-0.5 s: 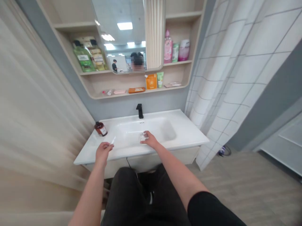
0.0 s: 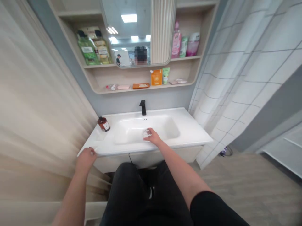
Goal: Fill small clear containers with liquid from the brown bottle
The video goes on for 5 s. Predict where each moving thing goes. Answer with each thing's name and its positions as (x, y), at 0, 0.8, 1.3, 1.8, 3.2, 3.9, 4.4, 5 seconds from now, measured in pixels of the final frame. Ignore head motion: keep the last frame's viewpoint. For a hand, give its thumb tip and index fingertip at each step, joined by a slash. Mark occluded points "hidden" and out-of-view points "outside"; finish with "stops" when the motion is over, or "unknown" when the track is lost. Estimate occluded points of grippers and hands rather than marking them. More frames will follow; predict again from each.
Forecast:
small clear container: (146, 134) (146, 134) (148, 133) (192, 130) stops
brown bottle with white label: (104, 124) (104, 124) (104, 124) (104, 124) (104, 124) (136, 135) (144, 138) (145, 138)
black bottle cap: (101, 119) (101, 119) (101, 119) (101, 119) hidden (130, 127) (142, 130) (143, 129)
left hand: (94, 153)/(94, 152) (104, 143)/(103, 143) (135, 141)/(134, 141) (135, 141)/(133, 143) (104, 118)/(102, 120) (133, 126)/(132, 126) (144, 131)/(143, 131) (147, 130)/(145, 130)
right hand: (143, 140)/(147, 131) (143, 139)/(147, 131) (147, 136)/(152, 129) (188, 126)/(195, 126) (152, 137)/(152, 136) (145, 142)/(146, 129) (140, 144)/(141, 133) (141, 144)/(141, 134)

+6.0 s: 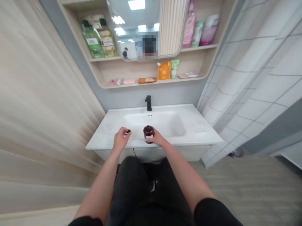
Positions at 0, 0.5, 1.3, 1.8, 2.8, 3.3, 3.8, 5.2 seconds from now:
small clear container: (201, 127) (201, 127) (201, 127) (201, 127) (202, 127) (166, 124) (151, 131) (149, 131)
brown bottle with white label: (149, 134) (149, 134) (149, 133) (139, 129) (133, 129) (134, 129) (136, 130) (138, 130)
black bottle cap: (128, 131) (109, 141) stops
left hand: (131, 132)/(129, 131) (111, 141)/(110, 139) (153, 138)/(148, 128) (144, 131)/(138, 125) (138, 131)/(133, 126) (138, 131)/(133, 125) (139, 132)/(136, 126) (139, 133)/(140, 126)
right hand: (145, 140)/(147, 129) (145, 140)/(147, 129) (145, 139)/(148, 127) (145, 138)/(148, 126) (194, 126)/(207, 121) (162, 127)/(167, 120) (151, 134)/(151, 127) (148, 136)/(149, 127)

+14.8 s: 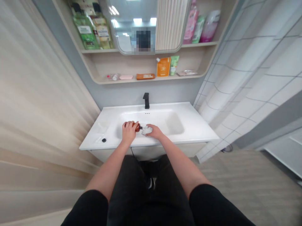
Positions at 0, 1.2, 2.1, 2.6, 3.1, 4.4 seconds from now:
white pump top with tube: (98, 140) (98, 140) (98, 140) (98, 140) (98, 140) (113, 127)
brown bottle with white label: (134, 127) (134, 127) (121, 116) (114, 115) (106, 115) (105, 115)
left hand: (135, 129)/(139, 122) (135, 129)/(139, 122) (125, 116)/(118, 112) unknown

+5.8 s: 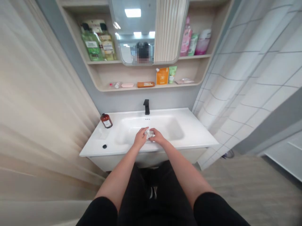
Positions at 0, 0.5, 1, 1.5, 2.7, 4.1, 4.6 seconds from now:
small clear container: (150, 135) (150, 136) (150, 135) (150, 134) (150, 135) (157, 129) (195, 129)
white pump top with tube: (147, 132) (147, 133) (147, 132) (147, 131) (147, 132) (153, 130) (189, 129)
left hand: (146, 134)/(150, 128) (147, 134)/(149, 128) (148, 134)/(147, 127) (147, 134)/(147, 126) (148, 133)/(147, 126) (140, 140)/(140, 137) (139, 141)/(139, 139)
right hand: (150, 139)/(149, 132) (150, 139)/(150, 132) (150, 139)/(149, 131) (150, 139)/(149, 131) (149, 139)/(149, 132) (157, 131)/(161, 126) (190, 128)/(199, 127)

